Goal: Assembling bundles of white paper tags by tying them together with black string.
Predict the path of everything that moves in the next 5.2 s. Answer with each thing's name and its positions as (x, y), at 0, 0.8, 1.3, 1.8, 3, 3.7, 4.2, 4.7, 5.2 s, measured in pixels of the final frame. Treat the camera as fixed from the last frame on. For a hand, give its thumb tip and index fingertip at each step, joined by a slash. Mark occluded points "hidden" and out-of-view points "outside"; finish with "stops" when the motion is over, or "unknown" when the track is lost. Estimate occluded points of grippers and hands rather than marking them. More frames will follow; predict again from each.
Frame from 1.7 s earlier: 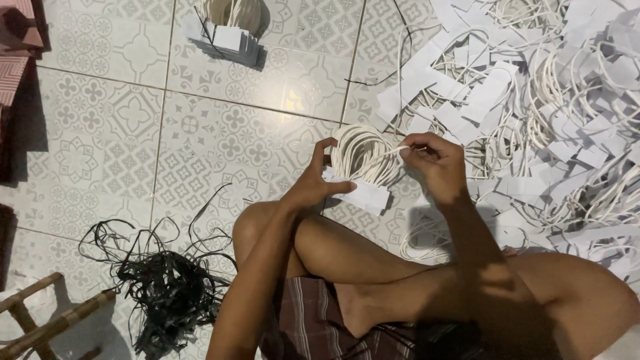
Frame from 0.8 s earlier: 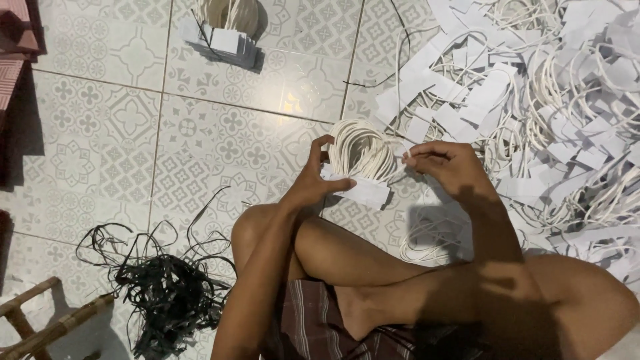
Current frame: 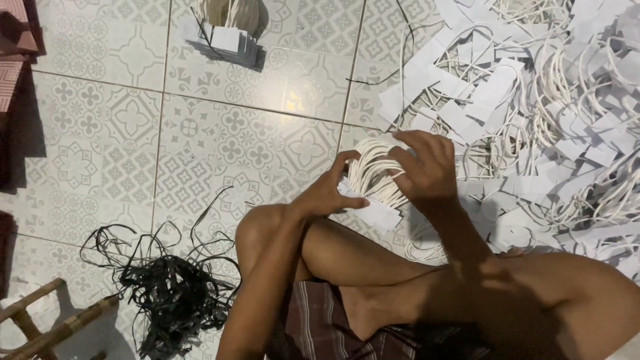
bundle of white paper tags with cord loops: (374, 185) (350, 188) (322, 140) (230, 175) (294, 141) (321, 142) stops
length of black string: hidden hidden hidden hidden (224, 239) (243, 215) (250, 211) (260, 208) (262, 206)
left hand: (366, 205)/(358, 159) (330, 197)/(341, 150) (296, 124)/(255, 77) (231, 179)/(196, 142) (286, 142)/(267, 124) (320, 138)/(292, 122) (326, 134)/(300, 116) stops
right hand: (380, 160)/(390, 154) (359, 167)/(337, 141) (357, 126)/(337, 112) (240, 166)/(238, 129) (340, 116)/(349, 124) (366, 117)/(363, 114) (341, 132)/(343, 137) (341, 129)/(346, 132) (348, 136)/(347, 132)

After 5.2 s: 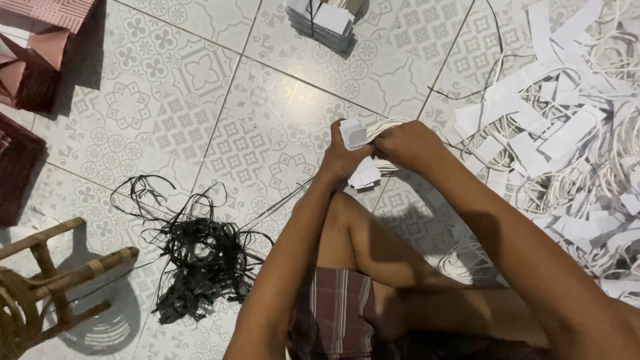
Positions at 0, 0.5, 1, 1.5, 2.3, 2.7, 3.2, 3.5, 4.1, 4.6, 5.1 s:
bundle of white paper tags with cord loops: (364, 151) (373, 158) (378, 159) (380, 152) (383, 147) (379, 148) (374, 148) (377, 149) (380, 139) stops
length of black string: (285, 200) (287, 201) (388, 159) (368, 166) (362, 175) (347, 162) (325, 163) (323, 159) (340, 140) (347, 146) (348, 145)
left hand: (373, 147)/(348, 120) (379, 150)/(357, 121) (386, 149)/(363, 120) (384, 144)/(360, 122) (385, 132)/(357, 117) (351, 125)/(342, 128) (306, 175)/(301, 170) (284, 164)/(284, 162) (341, 151)/(342, 143) (343, 150)/(327, 148) (354, 146)/(350, 142)
right hand: (388, 150)/(387, 146) (390, 157)/(393, 157) (397, 160)/(392, 159) (368, 164)/(365, 159) (366, 164)/(364, 162) (361, 167)/(360, 164) (361, 161)/(359, 159) (364, 154)/(362, 152) (365, 152)/(364, 148) (365, 148)/(362, 148) (367, 147)/(366, 133)

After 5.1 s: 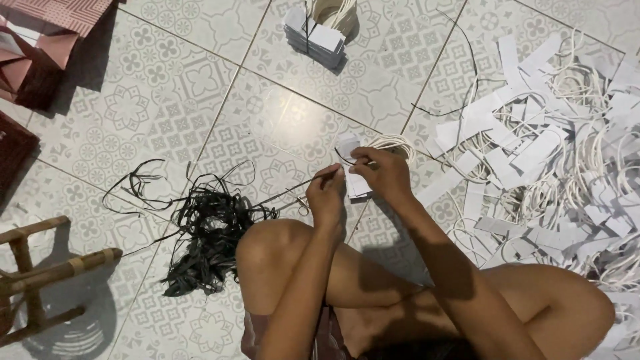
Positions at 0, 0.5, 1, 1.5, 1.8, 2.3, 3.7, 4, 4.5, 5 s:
left hand: (341, 169)/(337, 165) (341, 175)/(341, 170) (337, 174)/(328, 159) (314, 172)/(310, 163) (321, 171)/(320, 160) (350, 171)/(346, 169) (353, 171)/(345, 155) (350, 172)/(340, 157) (343, 164)/(343, 163) (347, 163)/(348, 161)
right hand: (353, 171)/(352, 157) (352, 166)/(354, 164) (356, 164)/(356, 159) (372, 152)/(371, 147) (378, 150)/(377, 145) (351, 168)/(345, 165) (351, 171)/(355, 167) (350, 169)/(358, 173) stops

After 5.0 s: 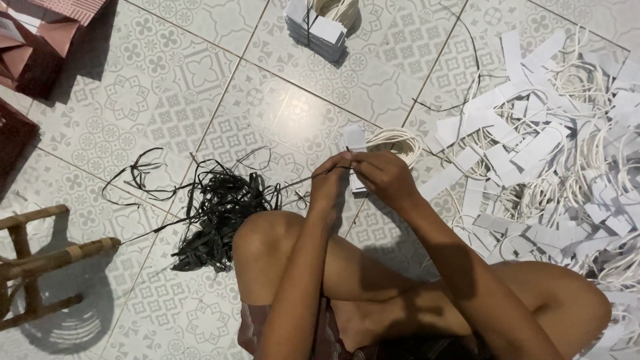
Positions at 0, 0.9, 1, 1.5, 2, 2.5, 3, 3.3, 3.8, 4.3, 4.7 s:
length of black string: (342, 166) (346, 161) (346, 160) (344, 154) (345, 158) (348, 158) (354, 154) stops
left hand: (349, 157)/(351, 155) (333, 154)/(333, 154) (334, 153)/(334, 153) (348, 161)/(351, 156) (334, 163)/(339, 154) (331, 159)/(339, 155) (356, 156)/(351, 146) (357, 158)/(357, 150) (364, 158)/(366, 158) (362, 161)/(364, 161) (364, 161)/(360, 162)
right hand: (352, 162)/(359, 170) (364, 158)/(365, 155) (364, 158)/(365, 155) (358, 152)/(355, 149) (365, 154)/(368, 154) (374, 155)/(379, 155) (369, 154)/(369, 150) (375, 153)/(377, 150) (369, 152)/(368, 147) (370, 164)/(364, 155) (370, 160)/(367, 155)

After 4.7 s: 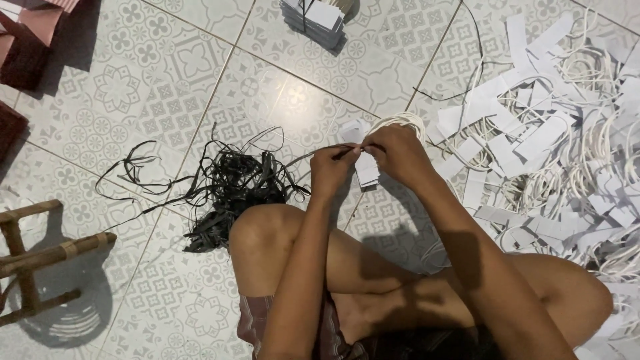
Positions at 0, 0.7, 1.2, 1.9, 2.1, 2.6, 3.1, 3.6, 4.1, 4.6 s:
left hand: (362, 153)/(358, 153) (361, 151)/(359, 150) (361, 155)/(358, 155) (360, 154)/(356, 150) (360, 155)/(359, 151) (360, 157)/(360, 148) (361, 160)/(363, 151) (357, 155)/(356, 147) (342, 158)/(345, 156) (343, 157)/(347, 155)
right hand: (369, 151)/(365, 146) (369, 155)/(362, 156) (363, 157)/(360, 155) (359, 149)/(364, 146) (358, 148)/(363, 146) (362, 153)/(360, 145) (368, 149)/(367, 147) (363, 150)/(372, 149) (379, 144)/(383, 147) (384, 146)/(383, 146)

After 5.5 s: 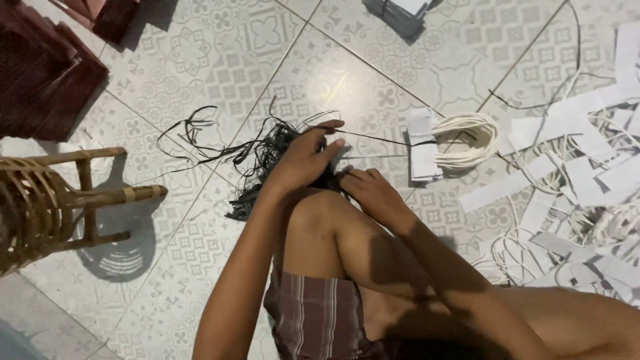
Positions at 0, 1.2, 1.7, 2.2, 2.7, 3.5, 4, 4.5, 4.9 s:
length of black string: (375, 138) (401, 151) (387, 161) (392, 168) (392, 166) (393, 169) (391, 170) (353, 157) (354, 159)
small metal scissors: (340, 178) (411, 230) (413, 237) (402, 230) (406, 226) (388, 198) (387, 192) (396, 221) (412, 241)
left hand: (345, 141)/(341, 125) (397, 170)/(399, 144) (370, 170)/(371, 163) (377, 177)/(379, 172) (378, 171)/(377, 171) (380, 170)/(379, 172) (384, 175)/(381, 176) (359, 156)/(359, 157) (358, 158)/(361, 158)
right hand: (352, 190)/(338, 185) (419, 234)/(418, 223) (414, 242)/(415, 231) (411, 230)/(408, 224) (401, 227)/(400, 214) (387, 193)/(389, 184) (385, 192)/(388, 182) (401, 220)/(399, 217) (411, 232)/(419, 236)

